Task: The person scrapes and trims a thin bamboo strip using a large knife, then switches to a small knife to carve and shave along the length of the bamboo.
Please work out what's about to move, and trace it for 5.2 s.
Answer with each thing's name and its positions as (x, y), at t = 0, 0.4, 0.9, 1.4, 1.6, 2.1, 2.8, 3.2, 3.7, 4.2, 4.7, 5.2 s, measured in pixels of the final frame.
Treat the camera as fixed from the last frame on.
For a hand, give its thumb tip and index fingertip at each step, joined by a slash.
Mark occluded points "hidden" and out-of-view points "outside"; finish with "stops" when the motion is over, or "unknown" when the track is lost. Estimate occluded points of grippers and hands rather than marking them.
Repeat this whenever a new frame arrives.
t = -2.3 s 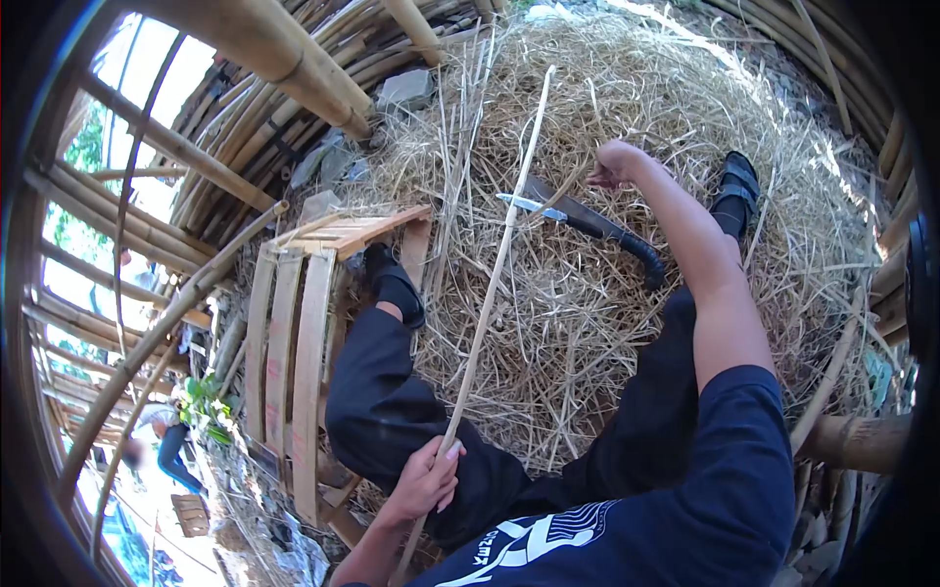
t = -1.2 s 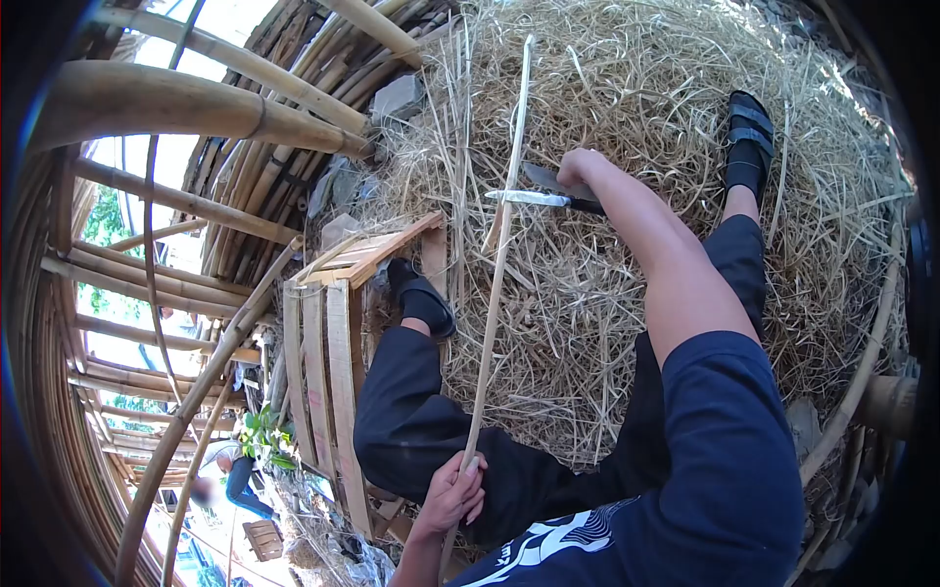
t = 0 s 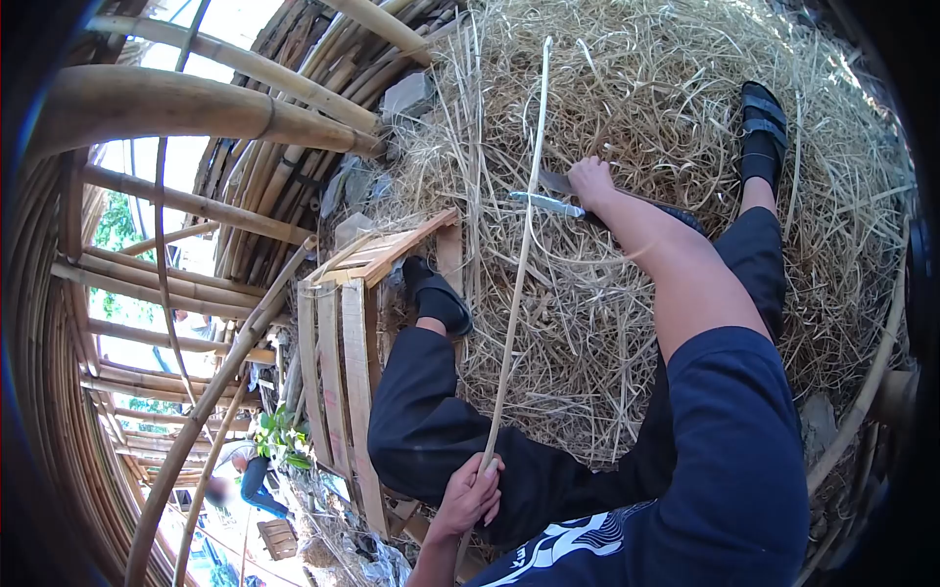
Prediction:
long thin bamboo strip: (519, 293) (508, 292) (503, 287) (519, 278) (512, 281) (493, 293) (481, 366) (483, 389) (501, 385) (503, 384) (508, 380) (522, 386)
small knife with black handle: (558, 207) (550, 207) (542, 207) (569, 207) (559, 207) (539, 201) (536, 270) (543, 220) (557, 208) (565, 239) (546, 258) (566, 192)
left hand: (493, 464)/(503, 469) (490, 464)/(501, 469) (488, 464)/(500, 468) (495, 463)/(506, 467) (492, 462)/(504, 466) (481, 461)/(497, 463) (483, 460)/(502, 467) (488, 460)/(505, 467) (497, 455)/(514, 467) (498, 456)/(514, 468) (502, 457)/(517, 468) (508, 455)/(522, 468)
right hand: (582, 187)/(582, 178) (576, 189)/(578, 180) (577, 189)/(580, 181) (576, 190)/(582, 177) (576, 183)/(585, 174) (509, 151)/(538, 182) (555, 277)/(580, 263) (548, 238)/(578, 222) (578, 225)/(597, 212) (583, 244)/(610, 240) (577, 247)/(597, 238) (577, 206)/(616, 201)

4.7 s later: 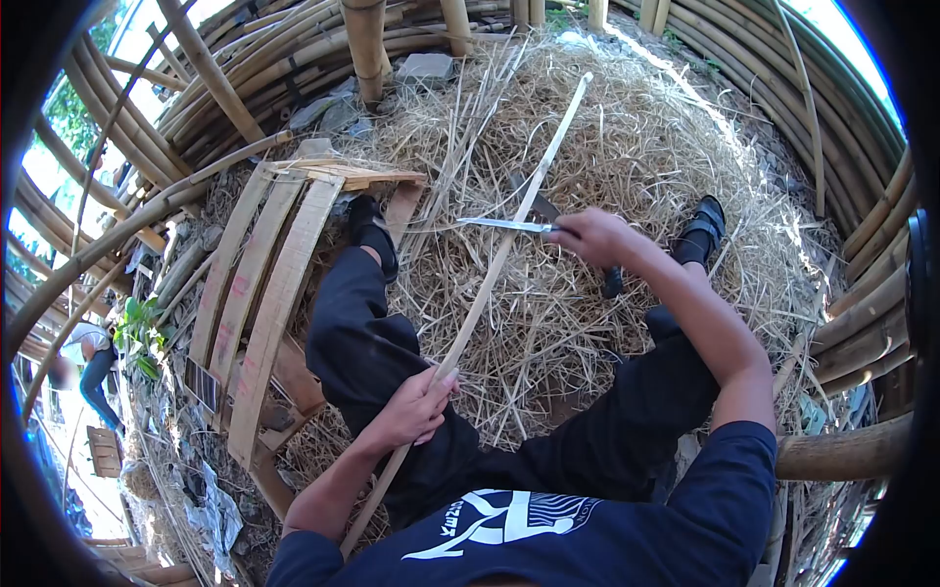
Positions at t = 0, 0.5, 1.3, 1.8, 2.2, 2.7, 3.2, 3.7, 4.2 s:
small knife with black handle: (529, 227) (565, 189) (566, 197) (534, 248) (542, 228) (564, 187) (524, 262) (505, 267) (576, 199)
left hand: (451, 374)/(456, 393) (455, 374)/(458, 395) (457, 375)/(459, 391) (462, 382)/(459, 392) (463, 383)/(458, 390) (453, 384)/(449, 393) (452, 385)/(447, 397) (458, 386)/(455, 384) (455, 388)/(456, 352)
right hand: (560, 227)/(571, 231) (570, 201)/(594, 213) (578, 208)/(597, 216) (564, 251)/(576, 251) (565, 237)/(582, 243) (580, 208)/(597, 219) (564, 249)/(588, 248) (533, 269)/(559, 283) (586, 205)/(602, 237)

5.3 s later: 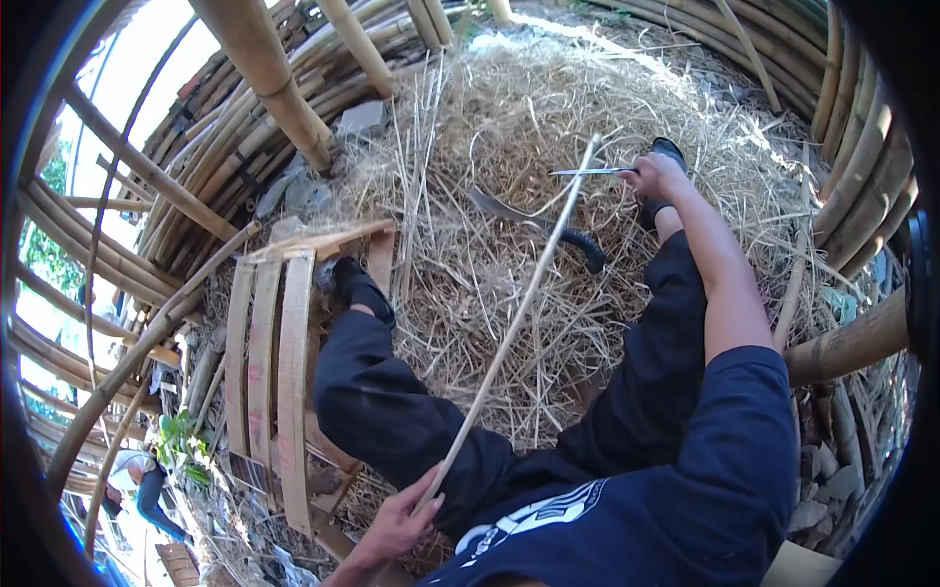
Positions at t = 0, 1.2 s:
long thin bamboo strip: (515, 326) (503, 306)
left hand: (440, 505)/(439, 471) (421, 485)/(424, 491)
right hand: (624, 176)/(643, 180) (610, 158)/(626, 180)

